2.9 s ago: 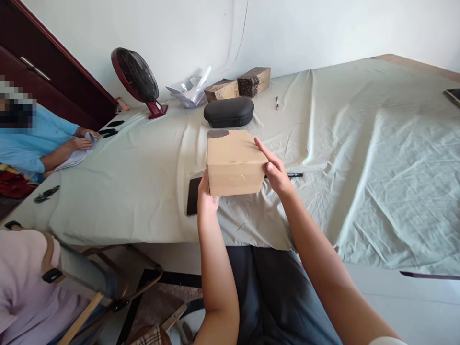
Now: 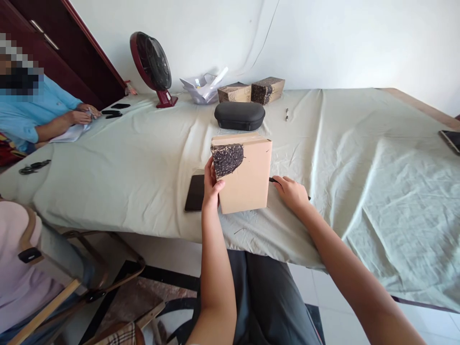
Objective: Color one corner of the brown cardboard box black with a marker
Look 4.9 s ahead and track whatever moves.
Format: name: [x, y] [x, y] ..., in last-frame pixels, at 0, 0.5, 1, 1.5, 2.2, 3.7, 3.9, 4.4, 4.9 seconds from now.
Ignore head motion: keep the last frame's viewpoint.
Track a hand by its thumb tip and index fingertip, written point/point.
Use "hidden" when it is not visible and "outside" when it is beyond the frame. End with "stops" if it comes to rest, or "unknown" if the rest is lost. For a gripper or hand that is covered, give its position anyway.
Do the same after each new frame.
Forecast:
brown cardboard box with a blackened corner: [242, 175] [247, 174] [251, 170] [235, 165] [231, 167] [236, 172] [237, 173] [238, 174] [240, 168]
black marker pen: [293, 190] [308, 215] hidden [198, 144] [275, 174] [287, 188] [285, 189] [294, 192] [294, 192]
left hand: [225, 180]/[217, 156] [230, 181]/[218, 156] [242, 188]/[221, 156] [248, 178]/[216, 150] [222, 178]/[201, 155] [217, 175]/[210, 155] [217, 175]/[212, 155] [218, 182]/[212, 156] [212, 182]/[208, 177]
right hand: [275, 182]/[273, 180] [305, 201]/[294, 195] [262, 117]/[262, 125] [238, 159]/[238, 159] [287, 177]/[288, 163] [280, 177]/[280, 180] [278, 177]/[278, 183] [271, 179]/[272, 175] [246, 192]/[262, 157]

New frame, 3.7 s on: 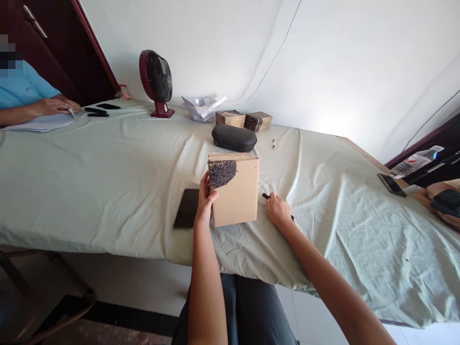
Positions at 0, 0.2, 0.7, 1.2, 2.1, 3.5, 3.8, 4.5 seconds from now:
brown cardboard box with a blackened corner: [234, 190] [235, 191] [237, 192] [238, 186] [239, 189] [248, 184] [243, 181] [253, 180]
black smartphone: [187, 208] [187, 208] [187, 208] [192, 201] hidden [187, 204] [201, 204] [201, 204]
left hand: [216, 191]/[210, 171] [217, 191]/[211, 171] [218, 198]/[213, 172] [207, 197]/[202, 192] unknown
right hand: [270, 198]/[269, 201] [267, 198]/[267, 203] [262, 199]/[262, 196] [243, 210]/[257, 178] [246, 207]/[258, 179] [258, 196]/[258, 180] [275, 189]/[257, 175] unknown

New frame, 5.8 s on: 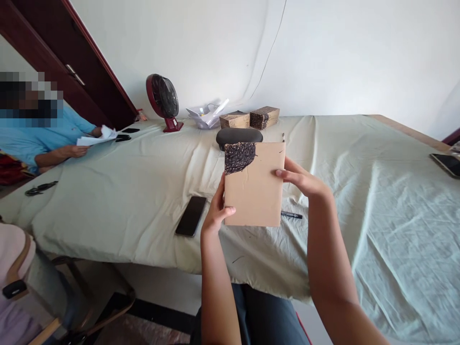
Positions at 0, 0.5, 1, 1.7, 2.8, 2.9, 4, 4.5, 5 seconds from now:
brown cardboard box with a blackened corner: [254, 184] [255, 182] [249, 176] [245, 187] [239, 180] [239, 175] [264, 176] [266, 177] [242, 172]
left hand: [234, 208]/[229, 175] [221, 192]/[229, 182] [223, 205]/[226, 190] [202, 196]/[196, 171] [185, 193]/[195, 171] [184, 185]/[201, 172] [213, 198]/[229, 182] [223, 198]/[238, 184] [203, 182]/[215, 182]
right hand: [274, 172]/[265, 150] [283, 173]/[260, 168] [276, 172]/[267, 153] [277, 178]/[274, 174] [284, 179]/[272, 172] [289, 185]/[270, 159] unknown

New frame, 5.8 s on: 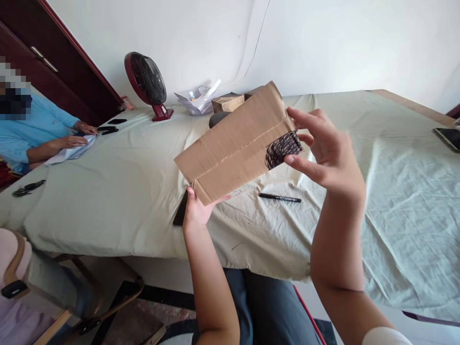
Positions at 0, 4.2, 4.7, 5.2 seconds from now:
brown cardboard box with a blackened corner: [239, 146] [243, 178] [239, 177] [240, 174]
black marker pen: [282, 198] [309, 227] [255, 157] [249, 162]
left hand: [186, 183]/[209, 167] [229, 180]/[214, 158] [230, 172]/[212, 155] [229, 171]/[214, 157]
right hand: [283, 160]/[286, 109] [295, 213]/[286, 212] [241, 143]/[233, 140] [236, 149]/[234, 161]

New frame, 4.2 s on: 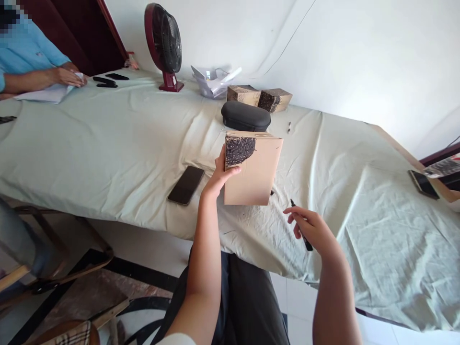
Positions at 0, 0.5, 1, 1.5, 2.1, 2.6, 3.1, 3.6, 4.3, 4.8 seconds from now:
brown cardboard box with a blackened corner: [252, 170] [248, 168] [249, 165] [249, 165] [249, 165] [247, 164] [245, 167] [245, 166] [243, 163] [233, 167]
black marker pen: [302, 226] [282, 147] [271, 152] [267, 150] [269, 150] [318, 162] [292, 209] [280, 200] [282, 196] [285, 198]
left hand: [239, 168]/[227, 143] [243, 160]/[225, 140] [241, 159]/[226, 142] [242, 160]/[226, 142] [242, 160]/[226, 142] [234, 161]/[233, 148] [233, 164]/[234, 150] [233, 162]/[234, 147] [230, 161]/[230, 145] [201, 158]/[204, 153]
right hand: [292, 212]/[283, 210] [270, 132]/[259, 129] [262, 138]/[251, 150] [249, 137]/[247, 151] [255, 136]/[250, 154] [295, 155]/[295, 155] [288, 208]/[286, 204] [272, 194]/[272, 189] [273, 186]/[273, 181] [242, 188]/[247, 166]

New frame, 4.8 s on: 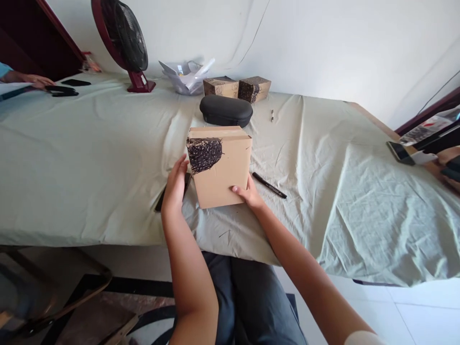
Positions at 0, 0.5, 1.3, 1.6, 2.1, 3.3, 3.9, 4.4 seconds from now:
brown cardboard box with a blackened corner: [219, 167] [225, 163] [234, 158] [232, 158] [232, 158] [233, 159] [242, 157] [230, 158]
black smartphone: [167, 195] [173, 188] [167, 186] [208, 171] [216, 170] [178, 201] stops
left hand: [183, 163]/[187, 156] [190, 186]/[173, 184] [178, 178]/[154, 180] [224, 170]/[182, 147] [229, 172]/[196, 148] [180, 173]/[208, 159] [219, 191]/[211, 155] [203, 177]/[208, 165]
right hand: [231, 188]/[234, 163] [234, 183]/[242, 158] [240, 177]/[248, 157] [233, 182]/[244, 159] [232, 182]/[244, 158] [267, 168]/[246, 157] [272, 168]/[257, 154] [261, 172]/[264, 151]

